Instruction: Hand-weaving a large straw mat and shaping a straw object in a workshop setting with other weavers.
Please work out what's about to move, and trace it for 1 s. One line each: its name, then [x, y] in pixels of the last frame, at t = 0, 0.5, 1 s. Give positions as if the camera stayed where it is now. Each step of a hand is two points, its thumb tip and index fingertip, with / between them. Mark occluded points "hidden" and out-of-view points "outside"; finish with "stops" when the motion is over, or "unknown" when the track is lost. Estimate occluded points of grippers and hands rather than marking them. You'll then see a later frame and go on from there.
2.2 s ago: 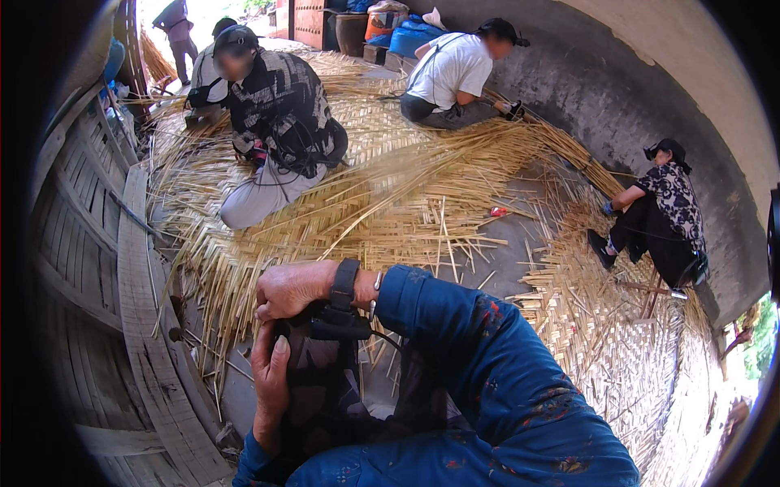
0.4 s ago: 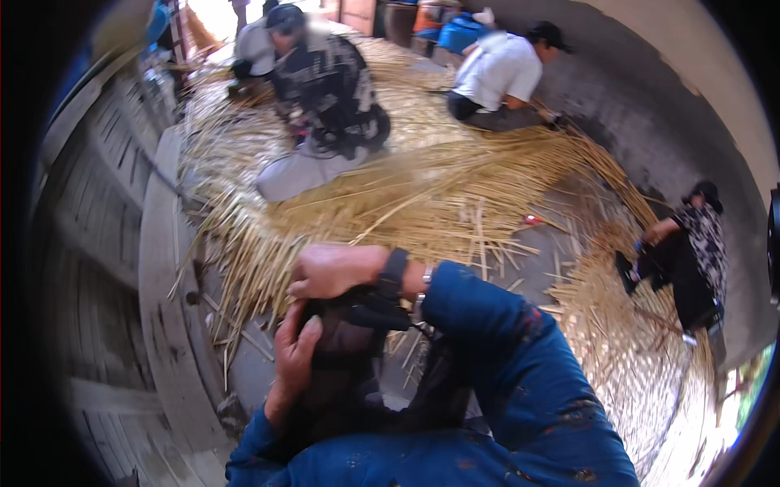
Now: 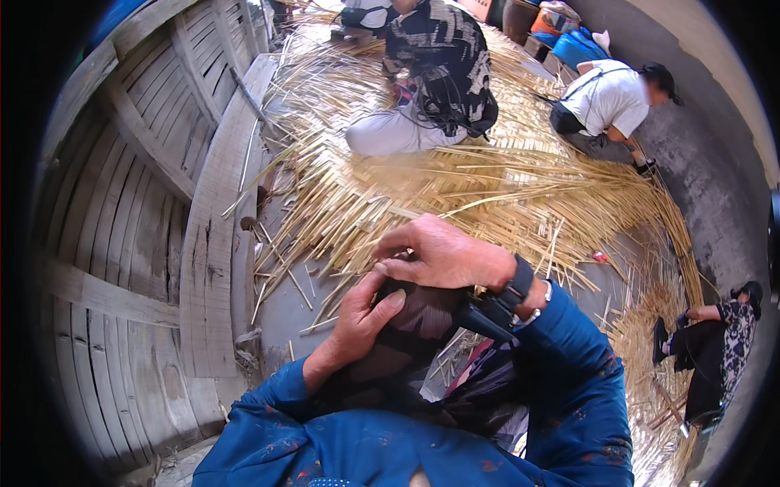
right hand: [385, 270]/[382, 259] [495, 432]/[339, 378] [597, 446]/[369, 454]

